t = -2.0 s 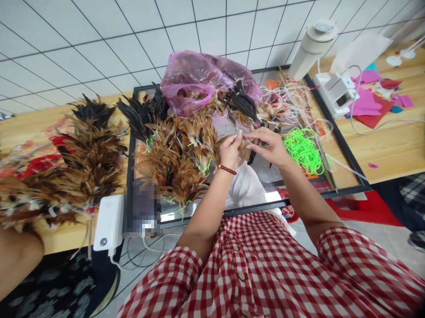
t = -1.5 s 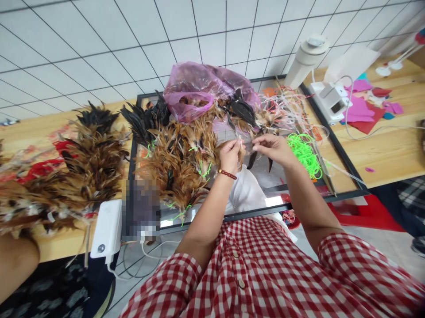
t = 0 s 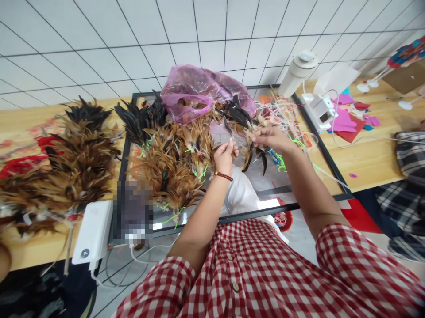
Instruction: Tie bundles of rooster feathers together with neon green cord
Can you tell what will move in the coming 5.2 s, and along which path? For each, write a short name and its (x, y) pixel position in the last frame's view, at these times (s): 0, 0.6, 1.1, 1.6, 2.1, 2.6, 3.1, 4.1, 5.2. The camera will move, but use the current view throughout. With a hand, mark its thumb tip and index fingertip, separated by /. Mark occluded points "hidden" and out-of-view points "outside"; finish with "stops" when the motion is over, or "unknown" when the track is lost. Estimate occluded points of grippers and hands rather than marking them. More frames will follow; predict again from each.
small bundle of brown feathers: (233, 148) (236, 150) (235, 149) (239, 151) (239, 149) (246, 154) (240, 153) (245, 155) (239, 144)
tan feather tuft: (252, 135) (243, 145) (248, 148) hidden hidden hidden hidden hidden hidden
left hand: (235, 137)/(235, 143) (240, 141)/(237, 143) (237, 140)/(236, 143) (245, 146)/(242, 149) (241, 144)/(241, 148) (253, 151)/(250, 156) (244, 143)/(243, 149) (252, 147)/(249, 153) (240, 134)/(241, 136)
right hand: (248, 141)/(255, 142) (243, 142)/(245, 138) (249, 137)/(251, 138) (243, 141)/(246, 136) (247, 141)/(247, 136) (246, 145)/(247, 145) (248, 147)/(248, 148) (244, 146)/(247, 148) (243, 137)/(248, 144)

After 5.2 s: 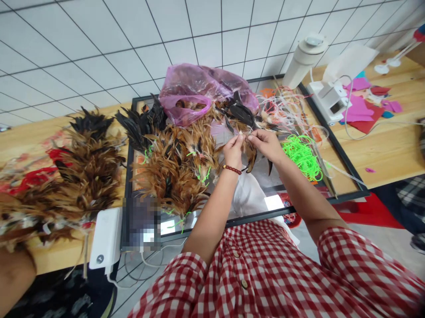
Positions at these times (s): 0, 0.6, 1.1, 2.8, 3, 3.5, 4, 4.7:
small bundle of brown feathers: (242, 144) (249, 146) (248, 147) (252, 149) (252, 148) (246, 146) stops
left hand: (242, 133)/(243, 135) (250, 137)/(251, 137) (249, 133)/(249, 139) unknown
right hand: (245, 137)/(251, 143) (249, 143)/(253, 148) (248, 139)/(250, 139) (252, 138)/(253, 140) (255, 135)/(255, 138) (271, 130)/(273, 132) (257, 133)/(260, 133) (245, 143)/(244, 139)

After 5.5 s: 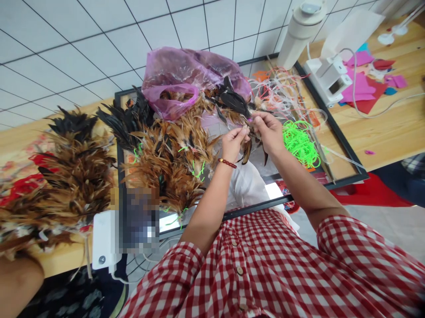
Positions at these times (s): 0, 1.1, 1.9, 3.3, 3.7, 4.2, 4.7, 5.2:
small bundle of brown feathers: (244, 137) (246, 139) (234, 134) (235, 133) (237, 133) (241, 134) (244, 139) (243, 139)
left hand: (249, 125)/(248, 133) (254, 128)/(250, 135) (235, 121)/(236, 124) (233, 116)/(233, 124) (239, 121)/(237, 123) (244, 121)/(242, 128) (251, 125)/(249, 133) (247, 122)/(245, 133)

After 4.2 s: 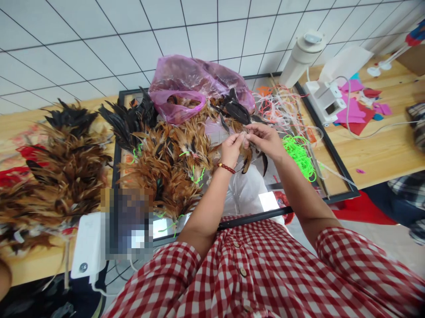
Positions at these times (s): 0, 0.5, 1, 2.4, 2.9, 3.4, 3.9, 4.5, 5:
small bundle of brown feathers: (244, 144) (246, 149) (245, 149) (246, 147) (241, 148) (240, 145) (240, 145) (245, 147) (234, 143)
left hand: (247, 132)/(245, 138) (254, 137)/(251, 144) (250, 133)/(247, 143) (251, 134)/(248, 143) (241, 129)/(240, 138) (240, 129)/(240, 138) (240, 131)/(240, 138) (250, 134)/(248, 139) (228, 129)/(230, 132)
right hand: (244, 138)/(244, 131) (248, 137)/(251, 139) (249, 142)/(240, 132) (253, 129)/(254, 133) (276, 125)/(272, 127) (271, 132)/(268, 131) (278, 131)/(277, 132) (250, 139)/(247, 135) (244, 151)/(243, 148)

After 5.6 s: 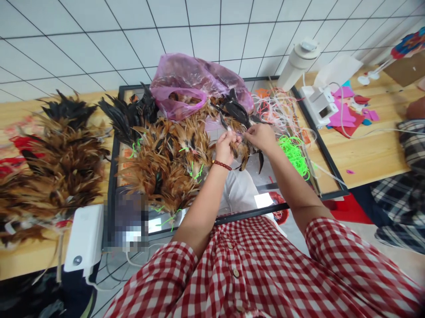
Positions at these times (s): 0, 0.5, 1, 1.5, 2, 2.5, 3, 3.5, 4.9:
small bundle of brown feathers: (236, 144) (237, 144) (239, 144) (239, 145) (241, 144) (243, 148) (237, 146) (235, 149) (242, 145)
dark feather: (252, 146) (255, 151) (257, 158) (257, 164) stops
left hand: (232, 127)/(233, 135) (238, 129)/(237, 135) (240, 130)/(239, 134) (240, 132)/(239, 140) (246, 132)/(244, 139) (252, 138)/(249, 143) (233, 128)/(236, 137) (221, 129)/(229, 140) (246, 131)/(244, 140)
right hand: (246, 134)/(247, 136) (247, 130)/(251, 130) (249, 138)/(253, 134) (246, 132)/(244, 133) (250, 135)/(249, 137) (247, 135)/(247, 137) (235, 126)/(236, 127) (231, 134)/(232, 137) (246, 132)/(242, 126)

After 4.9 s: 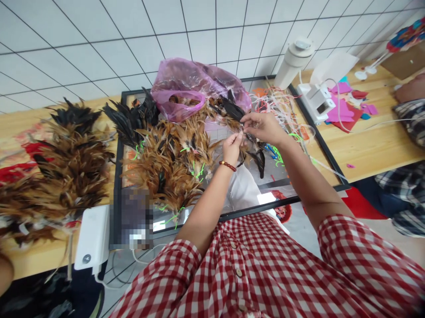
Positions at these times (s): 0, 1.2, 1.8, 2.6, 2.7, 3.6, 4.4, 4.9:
small bundle of brown feathers: (242, 143) (242, 145) (234, 148) (234, 146) (235, 146) (238, 142) (233, 146) (235, 147)
brown feather: hidden hidden hidden hidden hidden hidden (236, 116) (218, 114)
left hand: (245, 130)/(244, 138) (244, 129)/(243, 139) (229, 128)/(231, 137) (227, 127)/(230, 137) (227, 127)/(230, 138) (240, 130)/(240, 136) (226, 126)/(230, 136) (227, 128)/(231, 137)
right hand: (245, 130)/(241, 125) (238, 132)/(238, 134) (263, 130)/(263, 133) (247, 135)/(243, 135) (246, 132)/(243, 133) (244, 133)/(236, 129) (241, 115)/(245, 119) (222, 124)/(221, 123)

